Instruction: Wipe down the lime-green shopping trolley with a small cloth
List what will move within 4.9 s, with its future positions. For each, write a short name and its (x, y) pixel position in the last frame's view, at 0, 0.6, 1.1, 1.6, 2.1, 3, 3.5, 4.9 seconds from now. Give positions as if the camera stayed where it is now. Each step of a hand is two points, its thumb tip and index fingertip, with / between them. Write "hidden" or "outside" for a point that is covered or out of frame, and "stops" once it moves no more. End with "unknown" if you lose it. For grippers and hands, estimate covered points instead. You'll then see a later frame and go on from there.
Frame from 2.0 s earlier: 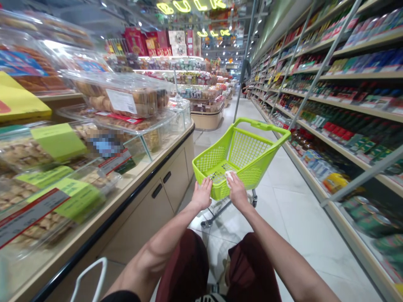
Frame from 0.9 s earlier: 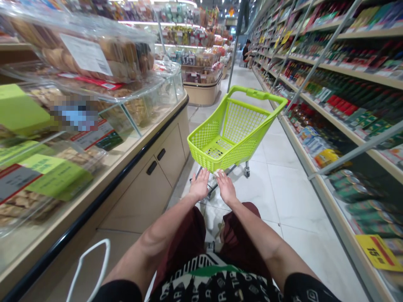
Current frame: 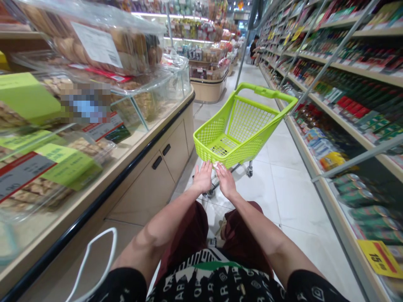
small white cloth: (217, 165) (228, 151) (239, 153) (231, 153) (246, 153) (228, 153) stops
left hand: (209, 179)/(211, 164) (209, 161)/(214, 150) (219, 166)/(223, 155) (218, 166)/(221, 153) (218, 167)/(221, 152) (214, 171)/(218, 154) (218, 171)/(220, 155) (216, 169)/(223, 157)
right hand: (220, 175)/(215, 168) (234, 161)/(228, 150) (246, 163)/(239, 152) (235, 162)/(230, 154) (246, 163)/(241, 154) (233, 162)/(227, 155) (231, 162)/(227, 155) (234, 166)/(228, 157)

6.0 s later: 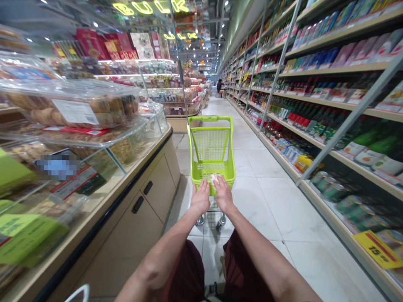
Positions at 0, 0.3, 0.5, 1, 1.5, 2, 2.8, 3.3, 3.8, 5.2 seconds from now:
small white cloth: (215, 178) (229, 173) (224, 175) (230, 173) (227, 173) (213, 178) (231, 173) (232, 172) (219, 175) (210, 200)
left hand: (206, 199)/(209, 184) (205, 198)/(206, 183) (207, 198)/(206, 183) (205, 198)/(205, 182) (207, 200)/(207, 183) (208, 200)/(209, 183) (206, 200)/(205, 183) (202, 199)/(201, 182) (200, 199)/(202, 183) (200, 224)/(199, 204)
right hand: (219, 188)/(213, 181) (232, 183)/(227, 175) (224, 184)/(221, 177) (233, 182)/(229, 175) (230, 183)/(225, 175) (220, 186)/(215, 180) (233, 183)/(229, 176) (234, 182)/(230, 174) (226, 185)/(220, 178) (210, 207)/(205, 200)

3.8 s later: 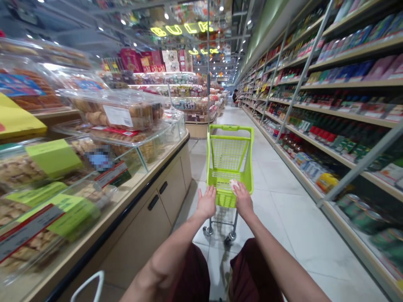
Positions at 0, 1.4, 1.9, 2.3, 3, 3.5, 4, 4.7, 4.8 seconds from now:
small white cloth: (233, 184) (222, 208) (227, 207) (224, 198) (230, 210) (231, 208) (234, 206) (238, 203) (244, 194)
left hand: (213, 206)/(216, 189) (211, 231)/(210, 210) (209, 227)/(213, 207) (211, 227)/(215, 207) (214, 226)/(214, 205) (219, 223)/(215, 204) (223, 225)/(220, 205) (228, 227)/(227, 207) (226, 227)/(225, 206)
right hand: (240, 195)/(233, 187) (221, 215)/(216, 208) (226, 215)/(221, 208) (229, 209)/(223, 202) (230, 215)/(225, 208) (232, 215)/(227, 207) (236, 215)/(232, 208) (243, 215)/(239, 204) (248, 210)/(244, 198)

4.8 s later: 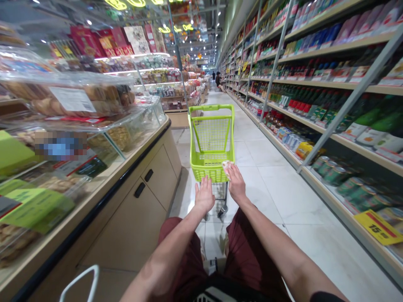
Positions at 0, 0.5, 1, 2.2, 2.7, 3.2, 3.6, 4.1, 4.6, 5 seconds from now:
small white cloth: (226, 166) (225, 169) (213, 167) (190, 170) (197, 170) (202, 171) (212, 177) (217, 172) (226, 161) (229, 164)
right hand: (231, 179)/(227, 169) (232, 181)/(227, 171) (221, 180)/(215, 170) (197, 180)/(192, 174) (204, 181)/(198, 175) (210, 180)/(203, 173) (219, 185)/(212, 178) (227, 179)/(220, 173) (228, 167)/(225, 162) (230, 171)/(225, 165)

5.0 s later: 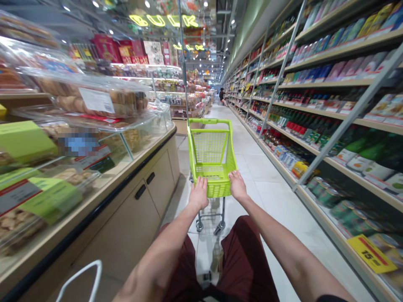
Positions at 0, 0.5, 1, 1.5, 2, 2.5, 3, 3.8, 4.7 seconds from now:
lime-green shopping trolley: (211, 159) (208, 162) (209, 165) (211, 167) stops
small white cloth: (231, 174) (214, 179) (215, 183) (216, 183) (217, 184) (226, 182) (236, 180) (221, 184) (239, 181)
right hand: (232, 182)/(227, 176) (218, 183)/(214, 178) (219, 186)/(214, 181) (224, 191)/(217, 182) (225, 191)/(217, 182) (232, 193)/(226, 182) (238, 190)/(233, 182) (225, 193)/(218, 186) (242, 191)/(236, 182)

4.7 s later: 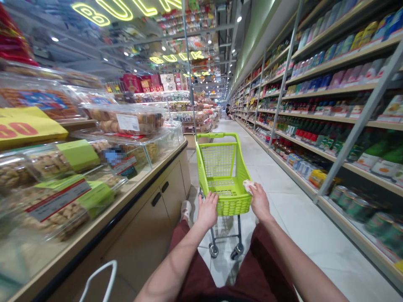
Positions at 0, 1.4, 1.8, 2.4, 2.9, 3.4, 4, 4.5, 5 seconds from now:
small white cloth: (248, 185) (226, 192) (244, 185) (232, 190) (236, 185) (236, 186) (243, 184) (224, 193) (209, 181)
left hand: (214, 209)/(218, 196) (219, 210)/(217, 193) (219, 204)/(215, 193) (219, 205)/(214, 193) (219, 205)/(214, 193) (219, 206)/(215, 194) (221, 207)/(216, 194) (226, 197)/(224, 187) (210, 188)/(207, 176)
right hand: (252, 196)/(246, 187) (233, 200)/(225, 193) (246, 194)/(240, 187) (238, 198)/(231, 191) (241, 196)/(235, 188) (243, 196)/(235, 186) (247, 197)/(241, 187) (228, 198)/(227, 185) (227, 190)/(224, 183)

